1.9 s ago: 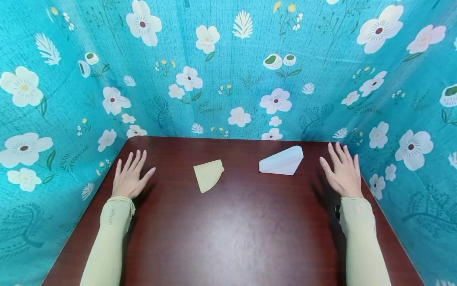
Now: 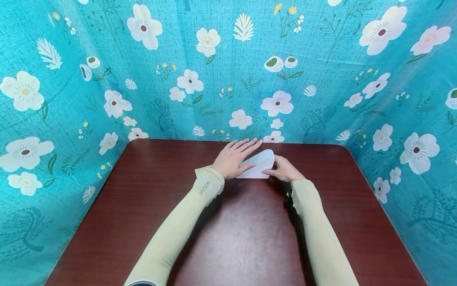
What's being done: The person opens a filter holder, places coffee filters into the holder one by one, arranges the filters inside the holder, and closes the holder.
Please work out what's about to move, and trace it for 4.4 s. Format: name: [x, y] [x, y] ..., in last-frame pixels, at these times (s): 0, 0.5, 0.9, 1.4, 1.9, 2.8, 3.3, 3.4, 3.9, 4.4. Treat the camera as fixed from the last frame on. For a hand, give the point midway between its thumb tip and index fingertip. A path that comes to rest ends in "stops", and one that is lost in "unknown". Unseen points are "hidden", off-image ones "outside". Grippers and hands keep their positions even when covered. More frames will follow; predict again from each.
white plastic filter holder with hinged lid: [258, 166] [258, 168] [258, 168] [254, 167] [250, 167] [246, 169] [246, 169] [247, 169] [265, 169] [267, 170]
left hand: [262, 154] [269, 157] [269, 157] [263, 154] [251, 151] [220, 156] [219, 157] [220, 157] [237, 157] [240, 157]
right hand: [266, 166] [262, 164] [261, 166] [262, 166] [262, 166] [265, 167] [266, 166] [266, 166] [283, 167] [286, 167]

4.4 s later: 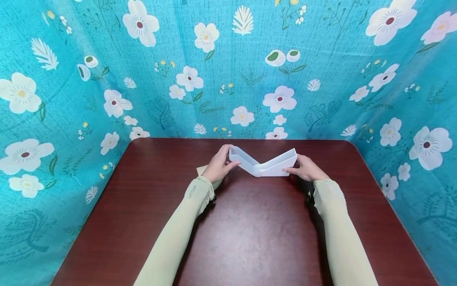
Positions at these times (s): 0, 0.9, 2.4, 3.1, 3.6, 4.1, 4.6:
left hand: [242, 155] [241, 151] [208, 170] [208, 171] [208, 167] stops
right hand: [289, 164] [294, 147] stops

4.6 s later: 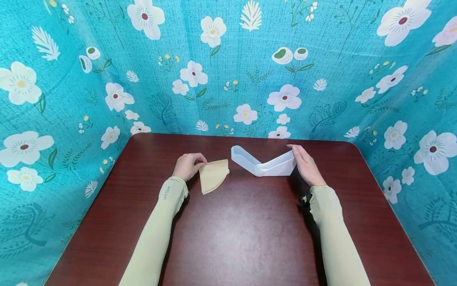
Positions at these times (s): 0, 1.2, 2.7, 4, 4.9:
brown paper coffee filter: [213, 174] [223, 149] [248, 143] [258, 141] [256, 140]
left hand: [209, 164] [219, 131] [240, 142] stops
right hand: [295, 147] [276, 133] [263, 144] [273, 135] [274, 141]

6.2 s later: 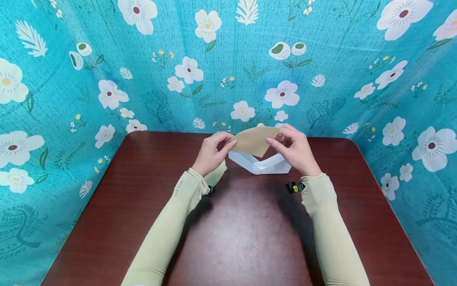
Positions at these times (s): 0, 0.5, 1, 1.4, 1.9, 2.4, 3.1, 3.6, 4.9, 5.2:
brown paper coffee filter: [255, 140] [262, 140] [271, 142] [277, 143] [280, 146] [278, 150] [279, 152] [278, 155] stops
left hand: [240, 142] [252, 142] [260, 144] [266, 144] [269, 145] [268, 148] [271, 155] [271, 160] stops
right hand: [273, 141] [279, 136] [289, 131] [294, 133] [297, 137] [296, 142] [293, 146] [290, 149] stops

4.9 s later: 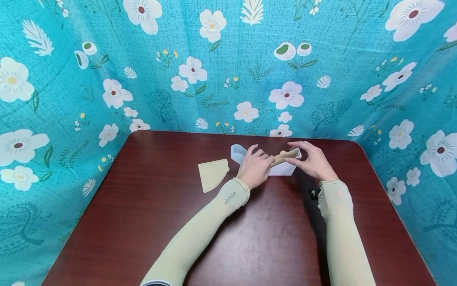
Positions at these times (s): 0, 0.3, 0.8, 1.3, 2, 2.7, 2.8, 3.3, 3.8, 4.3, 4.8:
white plastic filter holder with hinged lid: [278, 168] [277, 169] [270, 169] [270, 166] stops
brown paper coffee filter: [212, 173] [212, 173] [212, 173] [212, 173] [212, 173] [207, 175] [207, 175] [208, 178] [209, 178] [208, 181] [207, 183]
left hand: [274, 164] [273, 163] [253, 145] [219, 143] [212, 164] [209, 170] [209, 171] [208, 168] [212, 172] stops
right hand: [292, 152] [292, 152] [293, 153] [294, 151] [274, 139] [220, 159] [220, 159] [221, 160] [221, 161] [216, 167] [216, 165]

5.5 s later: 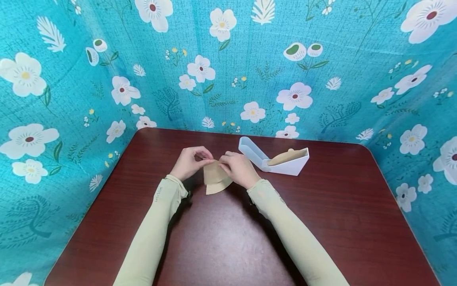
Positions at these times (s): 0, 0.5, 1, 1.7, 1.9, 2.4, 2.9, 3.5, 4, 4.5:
brown paper coffee filter: [215, 173] [222, 158] [230, 149] [240, 146] [240, 145] [241, 147] [237, 139] [243, 144] [254, 147] [269, 148]
left hand: [217, 160] [218, 157] [221, 148] [225, 152] [227, 151] [227, 149] [223, 147] [230, 146] [243, 149] [262, 146]
right hand: [223, 165] [231, 152] [245, 145] [258, 140] [258, 141] [260, 141] [259, 143] [263, 147] [273, 142] [288, 143]

